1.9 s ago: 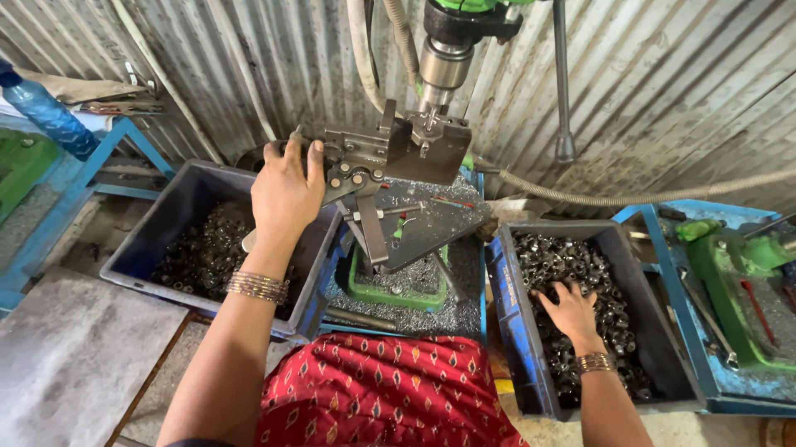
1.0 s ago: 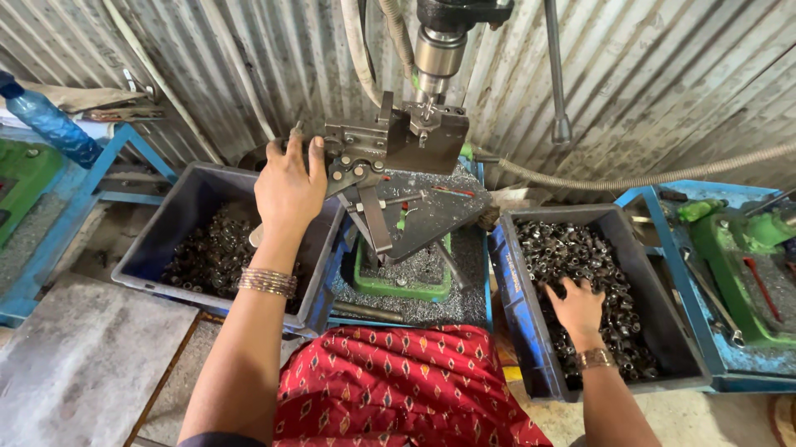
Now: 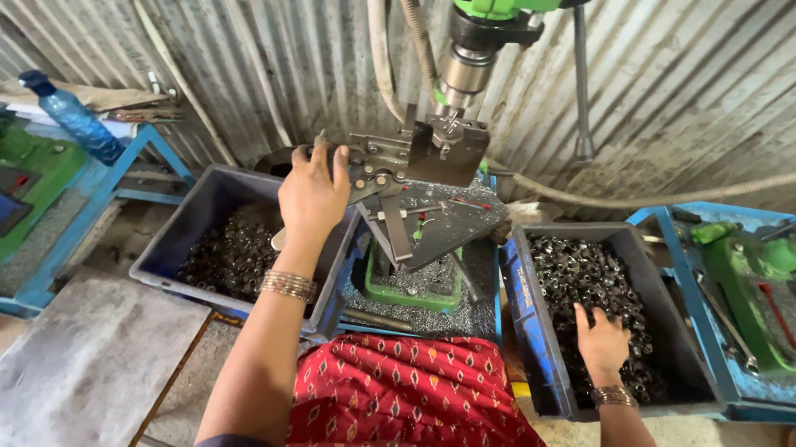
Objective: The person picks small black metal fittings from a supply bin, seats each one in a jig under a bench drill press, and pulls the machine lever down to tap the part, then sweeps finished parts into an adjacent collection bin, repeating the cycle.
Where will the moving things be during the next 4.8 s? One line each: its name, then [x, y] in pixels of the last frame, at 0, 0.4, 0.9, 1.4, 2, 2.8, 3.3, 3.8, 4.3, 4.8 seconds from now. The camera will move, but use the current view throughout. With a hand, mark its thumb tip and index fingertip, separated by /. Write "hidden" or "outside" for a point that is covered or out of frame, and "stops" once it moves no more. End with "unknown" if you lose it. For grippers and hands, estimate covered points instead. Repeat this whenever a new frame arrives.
handful of black metal fittings: hidden hidden hidden hidden [578, 327] [605, 337] [445, 197] stops
right hand: [576, 305]/[595, 308] [568, 308]/[590, 311] [559, 317]/[584, 312] [554, 319]/[578, 312] [554, 323]/[581, 315] [592, 333]/[602, 308] [429, 214]/[440, 188] [539, 261]/[554, 248] [551, 317]/[558, 295] [570, 350]/[582, 343]

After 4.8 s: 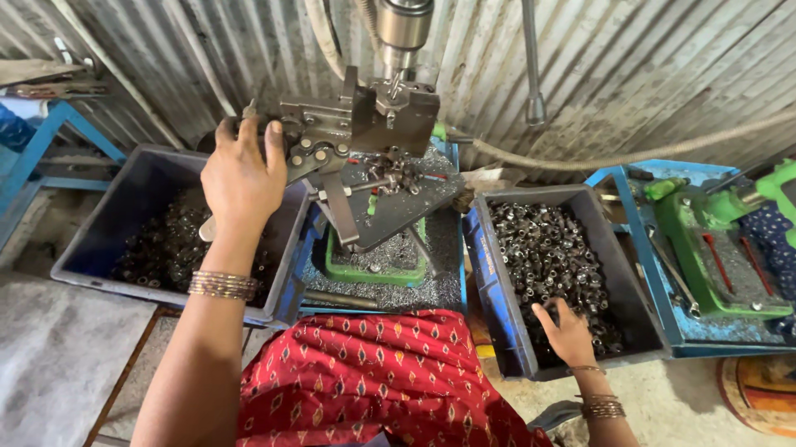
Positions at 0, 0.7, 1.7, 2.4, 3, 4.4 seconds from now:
handful of black metal fittings: hidden hidden hidden [546, 329] [550, 329] [597, 276]
left hand: [274, 126]/[254, 119] [280, 125]/[260, 120] [283, 124]/[261, 116] [284, 122]/[261, 117] [289, 120]/[261, 108] [307, 120]/[284, 118]
right hand: [534, 311]/[545, 303] [528, 314]/[546, 301] [529, 321]/[531, 302] [545, 351]/[539, 308] [545, 345]/[540, 305] [570, 275]/[590, 267]

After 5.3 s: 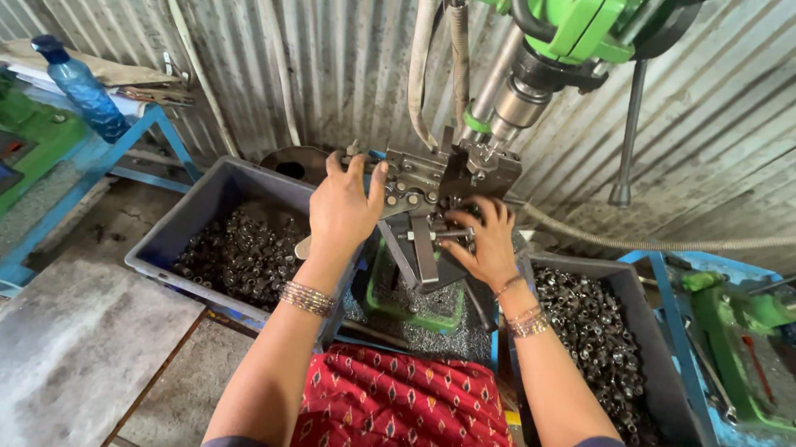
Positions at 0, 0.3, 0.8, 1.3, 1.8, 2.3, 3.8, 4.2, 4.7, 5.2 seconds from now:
handful of black metal fittings: hidden hidden hidden hidden hidden hidden hidden hidden [553, 304] [464, 230]
left hand: [383, 167]/[361, 158] [379, 164]/[357, 158] [373, 166]/[352, 157] [374, 166]/[353, 160] [378, 163]/[356, 159] [380, 162]/[359, 156] [382, 160]/[360, 154] [382, 158]/[359, 152] [384, 161]/[362, 156] [363, 161]/[345, 144]
right hand: [446, 242]/[454, 213] [446, 235]/[461, 198] [517, 298]/[518, 293] [468, 337]/[476, 307] [470, 331]/[477, 319] [464, 337]/[465, 321] [467, 334]/[475, 336] [459, 345]/[473, 323] [534, 294]/[550, 288] [438, 237]/[465, 202]

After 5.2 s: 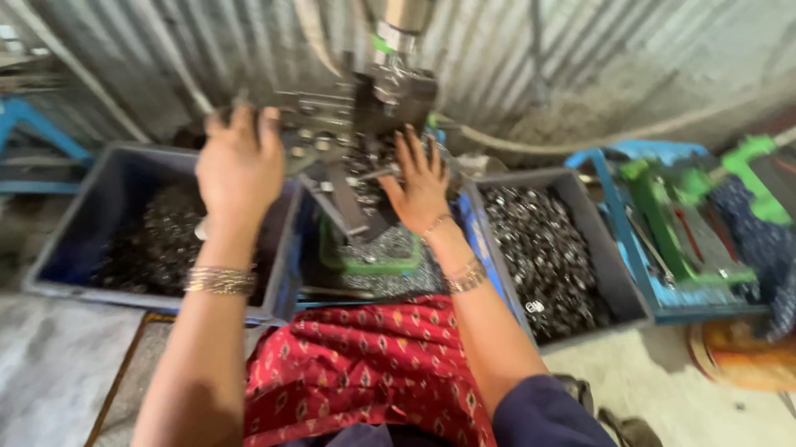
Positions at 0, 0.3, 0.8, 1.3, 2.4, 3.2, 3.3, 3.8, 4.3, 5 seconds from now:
handful of black metal fittings: hidden hidden hidden hidden [534, 312] [544, 310] [546, 309] [574, 289] [490, 154] [412, 156]
left hand: [271, 113]/[247, 97] [257, 112]/[237, 101] [254, 115]/[239, 109] [259, 116]/[239, 105] [274, 111]/[249, 107] [284, 103]/[262, 102] [285, 103]/[262, 101] unknown
right hand: [380, 180]/[400, 138] [433, 202]/[451, 165] [527, 320]/[537, 299] [526, 335]/[525, 292] [537, 333]/[528, 293] [536, 325]/[530, 287] [537, 322]/[532, 290] [561, 268]/[565, 266] [462, 154]/[481, 145] [404, 168]/[427, 116]

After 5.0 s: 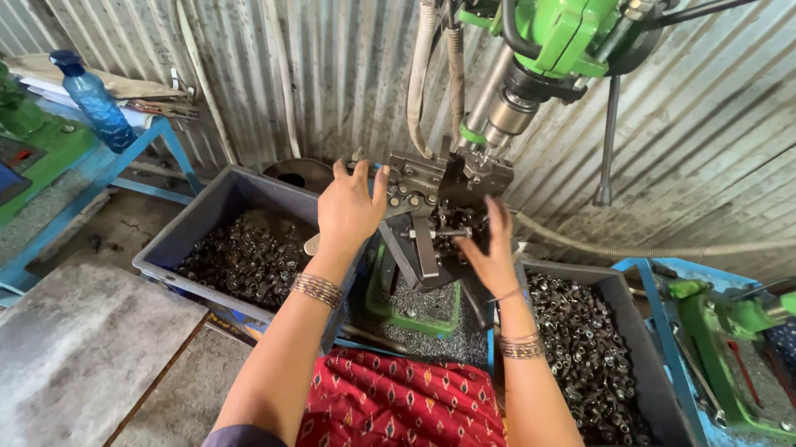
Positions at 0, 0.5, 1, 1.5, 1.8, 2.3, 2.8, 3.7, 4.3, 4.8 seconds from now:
steel toggle clamp with lever: [399, 207] [399, 207] [399, 207] [399, 207] [399, 207] [399, 207] [399, 207] [379, 203] [383, 196] [384, 196]
small black metal fitting: hidden hidden hidden hidden [440, 200] [431, 187] [435, 186] hidden hidden hidden
left hand: [385, 169]/[365, 163] [376, 164]/[353, 151] [502, 305]/[529, 277] [477, 230]/[477, 217] [452, 199]/[440, 192] [439, 186]/[421, 182] [443, 182]/[427, 181] [372, 177]/[352, 140] [381, 182]/[361, 176] [383, 181]/[365, 174]
right hand: [459, 238]/[488, 197] [545, 268]/[545, 255] [537, 370]/[558, 365] [525, 360]/[546, 359] [524, 358]/[545, 359] [523, 357]/[545, 358] [526, 358]/[547, 360] [525, 366]/[544, 362] [559, 344]/[575, 335] outside

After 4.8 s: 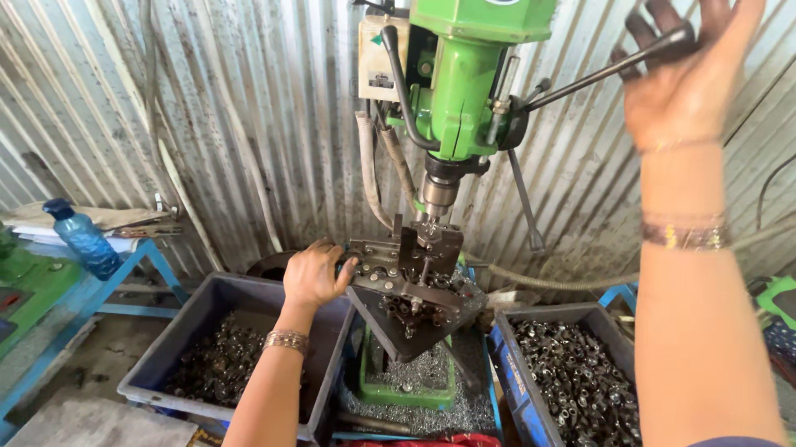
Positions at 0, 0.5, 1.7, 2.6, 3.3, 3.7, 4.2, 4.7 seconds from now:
left hand: [356, 260]/[340, 256] [357, 258]/[341, 254] [546, 246]/[573, 204] [328, 246]/[308, 229] [343, 243]/[327, 260] stops
right hand: [756, 17]/[703, 1] [705, 72]/[678, 84] outside outside/[651, 27] [664, 61]/[644, 86] [670, 75]/[636, 77] [679, 93]/[642, 103] [684, 109]/[642, 113]

